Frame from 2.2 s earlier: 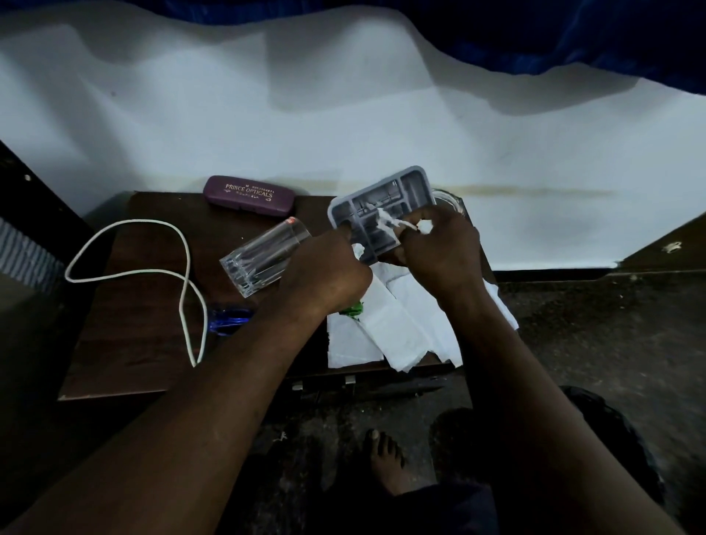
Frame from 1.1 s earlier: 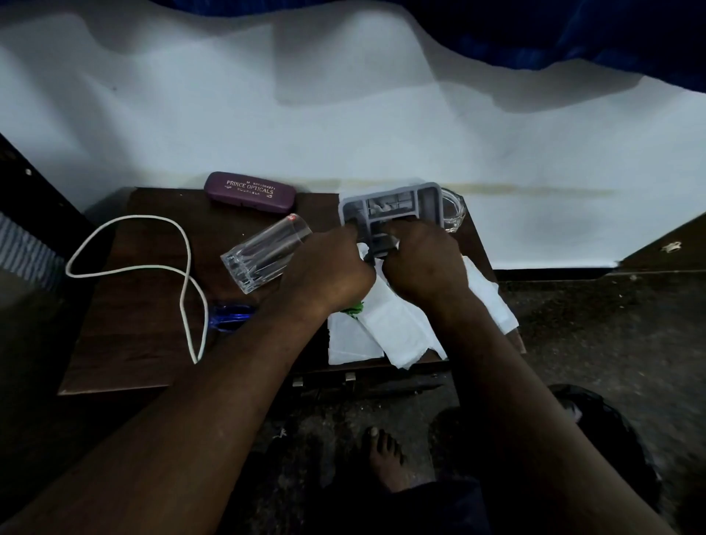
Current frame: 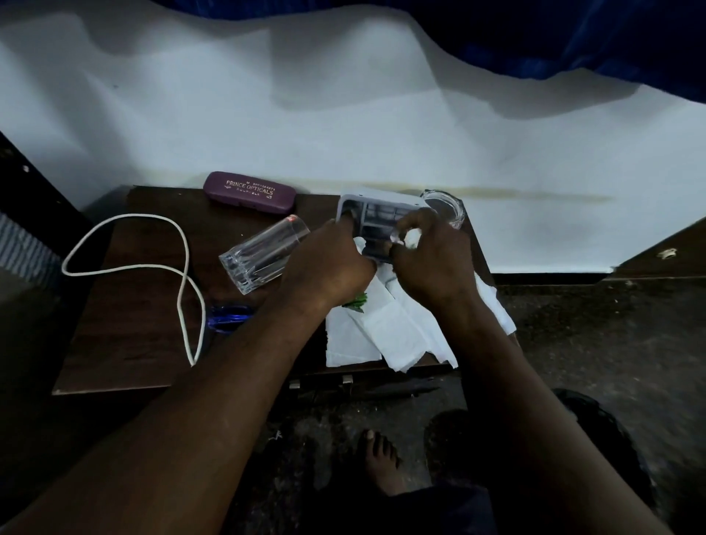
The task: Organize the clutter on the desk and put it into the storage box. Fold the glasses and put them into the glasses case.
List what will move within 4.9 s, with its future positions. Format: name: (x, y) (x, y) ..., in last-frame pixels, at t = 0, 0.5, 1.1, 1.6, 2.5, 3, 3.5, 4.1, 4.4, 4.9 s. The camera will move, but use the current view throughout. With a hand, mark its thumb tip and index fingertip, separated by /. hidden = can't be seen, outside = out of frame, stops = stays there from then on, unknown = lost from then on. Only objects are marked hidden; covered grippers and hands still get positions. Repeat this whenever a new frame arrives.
grey compartment storage box: (381, 224) (378, 217) (366, 190) stops
crumpled tissue and green wrapper scraps: (360, 278) (359, 268) (356, 268) (376, 262) (486, 333) (684, 435) (662, 455) (563, 469) (550, 440) (550, 440)
left hand: (372, 256)/(363, 230) (375, 242)/(363, 217) (373, 243)/(350, 192) (395, 189)/(381, 231) (585, 416)/(566, 328) outside outside (648, 505)/(665, 489) (693, 513)/outside (459, 469)/(499, 436)
right hand: (394, 244)/(396, 225) (410, 248)/(398, 246) (406, 240)/(394, 237) (404, 203)/(377, 236) (563, 361)/(502, 336) outside outside (653, 494)/(646, 487) (690, 515)/(679, 501) (466, 432)/(472, 442)

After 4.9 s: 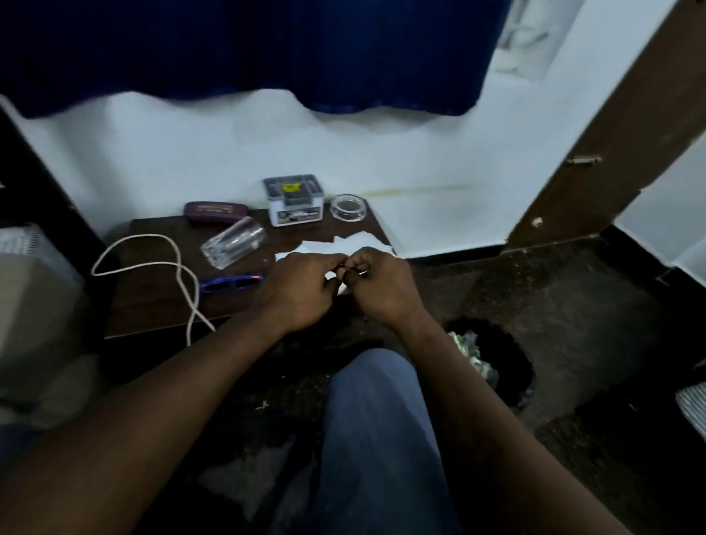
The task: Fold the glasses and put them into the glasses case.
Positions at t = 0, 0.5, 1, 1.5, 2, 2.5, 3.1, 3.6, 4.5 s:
blue-framed glasses: (232, 282) (232, 282) (232, 282) (232, 282) (254, 269) (284, 269) (274, 247) (274, 250) (279, 211)
maroon glasses case: (216, 212) (216, 212) (216, 212) (216, 212) (216, 212) (216, 212) (223, 213) (223, 220) (257, 252)
left hand: (336, 281)/(353, 266) (223, 287)/(236, 274) (209, 285)/(220, 266) (230, 284)/(238, 261) (237, 288)/(239, 276) (249, 268)/(258, 267) (221, 221)/(232, 209) (222, 221)/(219, 206) (251, 252)/(231, 231)
right hand: (341, 271)/(344, 274) (237, 281)/(239, 277) (256, 276)/(259, 265) (260, 294)/(262, 275) (263, 292)/(266, 275) (279, 260)/(278, 262) (285, 245)/(290, 245) (285, 246)/(291, 245) (284, 215)/(287, 218)

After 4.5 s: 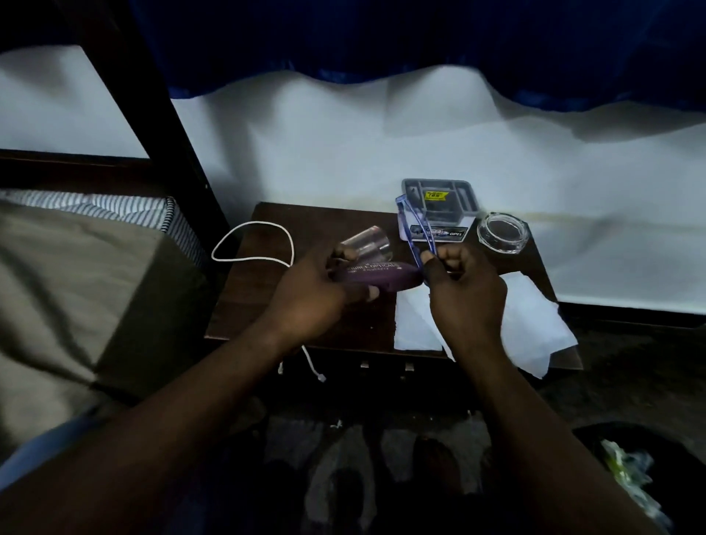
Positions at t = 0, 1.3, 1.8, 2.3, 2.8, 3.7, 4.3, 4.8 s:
blue-framed glasses: (417, 234) (377, 260) (392, 245) (375, 263) (374, 263) (415, 210) (361, 250) (347, 276)
maroon glasses case: (375, 276) (357, 263) (364, 275) (360, 278) (361, 278) (374, 276) (362, 262) (365, 265)
left hand: (374, 296)/(355, 259) (347, 254)/(344, 257) (351, 258)/(345, 262) (348, 258)/(350, 264) (351, 263)/(354, 272) (340, 269)/(354, 270) (322, 258)/(331, 253) (322, 255)/(336, 257)
right hand: (428, 250)/(431, 254) (383, 276)/(384, 261) (392, 262)/(392, 254) (374, 284)/(376, 258) (385, 282)/(374, 250) (425, 237)/(424, 226) (380, 277)/(381, 268) (377, 289)/(370, 279)

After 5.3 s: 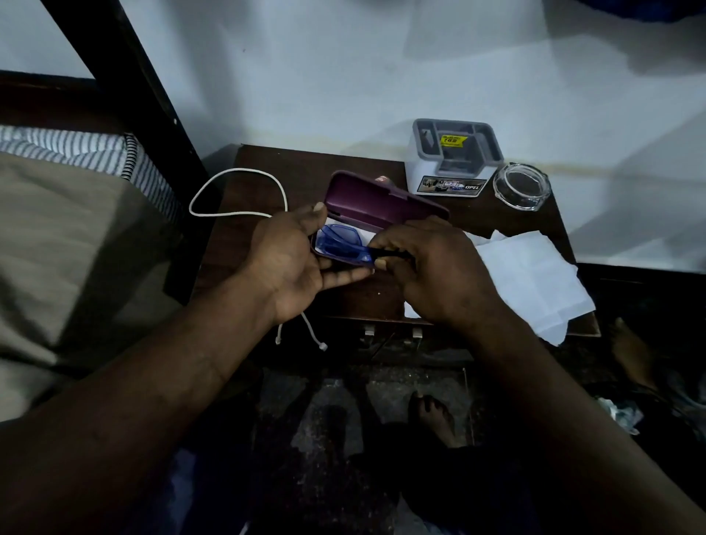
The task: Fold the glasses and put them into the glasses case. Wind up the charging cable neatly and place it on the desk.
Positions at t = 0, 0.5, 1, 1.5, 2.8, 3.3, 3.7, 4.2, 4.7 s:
blue-framed glasses: (353, 246) (362, 245) (367, 243) hidden hidden hidden hidden hidden hidden
maroon glasses case: (377, 221) (369, 218) (375, 217) (370, 226) (355, 150) (357, 161) stops
left hand: (327, 211)/(345, 223) (318, 209)/(336, 216) (303, 184)/(344, 206) (350, 215)/(346, 217) (337, 180)/(320, 150) (345, 179)/(331, 155) (349, 177)/(331, 146) (306, 186)/(307, 150) (355, 287)/(365, 253)
right hand: (387, 262)/(370, 249) (397, 221)/(402, 222) (457, 182)/(406, 200) (408, 221)/(416, 206) (400, 202)/(409, 203) (390, 215)/(400, 208) (385, 223)/(400, 211) (386, 224)/(396, 214) (376, 256)/(387, 238)

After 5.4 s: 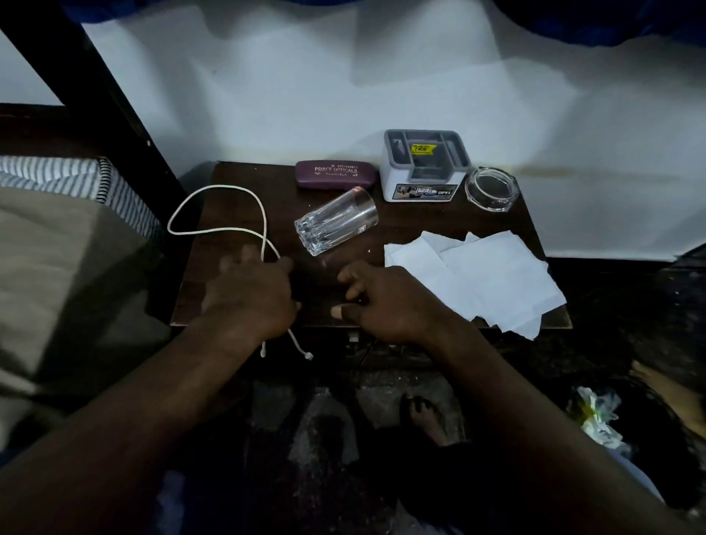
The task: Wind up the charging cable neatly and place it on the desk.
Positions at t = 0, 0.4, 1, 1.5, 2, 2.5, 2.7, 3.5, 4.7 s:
white charging cable: (243, 234) (249, 242) (276, 244) (282, 237) (289, 250) (334, 238) (322, 230) (303, 259) (334, 237)
left hand: (300, 307)/(290, 272) (286, 296)/(281, 285) (308, 255)/(322, 242) (290, 223)/(289, 221) (323, 234)/(337, 249) (349, 275)/(340, 296) (328, 266)/(330, 267) (326, 232)/(311, 244) (350, 274)/(347, 276)
right hand: (333, 309)/(338, 277) (326, 308)/(331, 276) (327, 281)/(323, 269) (339, 240)/(315, 260) (345, 229)/(328, 202) (352, 212)/(351, 195) (334, 242)/(319, 235) (325, 220)/(315, 265) (349, 212)/(333, 226)

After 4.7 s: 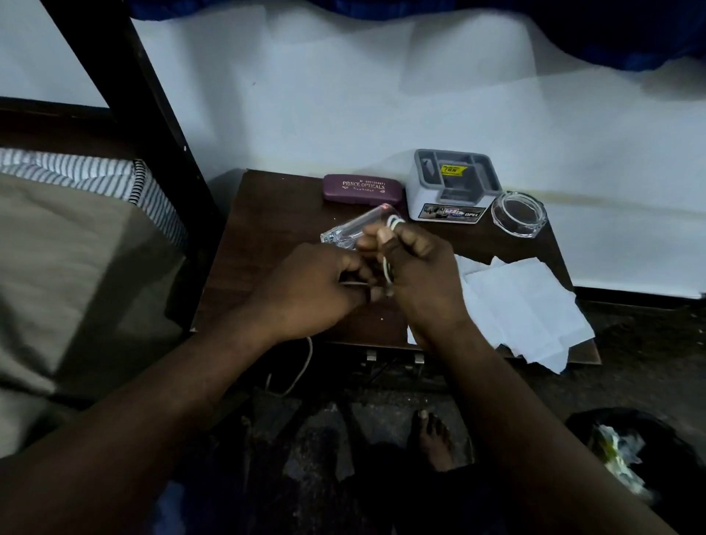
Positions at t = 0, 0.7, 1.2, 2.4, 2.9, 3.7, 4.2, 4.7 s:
white charging cable: (382, 259) (362, 288) (371, 267) (369, 258) (363, 259) (416, 256) (367, 266) (352, 284)
left hand: (380, 294)/(378, 296) (362, 258)/(363, 255) (357, 227)/(362, 243) (352, 231)/(369, 242) (346, 229)/(357, 239) (386, 318)/(380, 327) (355, 251)/(355, 242) (352, 229)/(350, 249)
right hand: (383, 231)/(366, 243) (365, 224)/(360, 288) (389, 222)/(388, 249) (397, 222)/(389, 238) (389, 223)/(371, 242) (431, 218)/(426, 210) (363, 245)/(349, 257) (367, 241)/(352, 260)

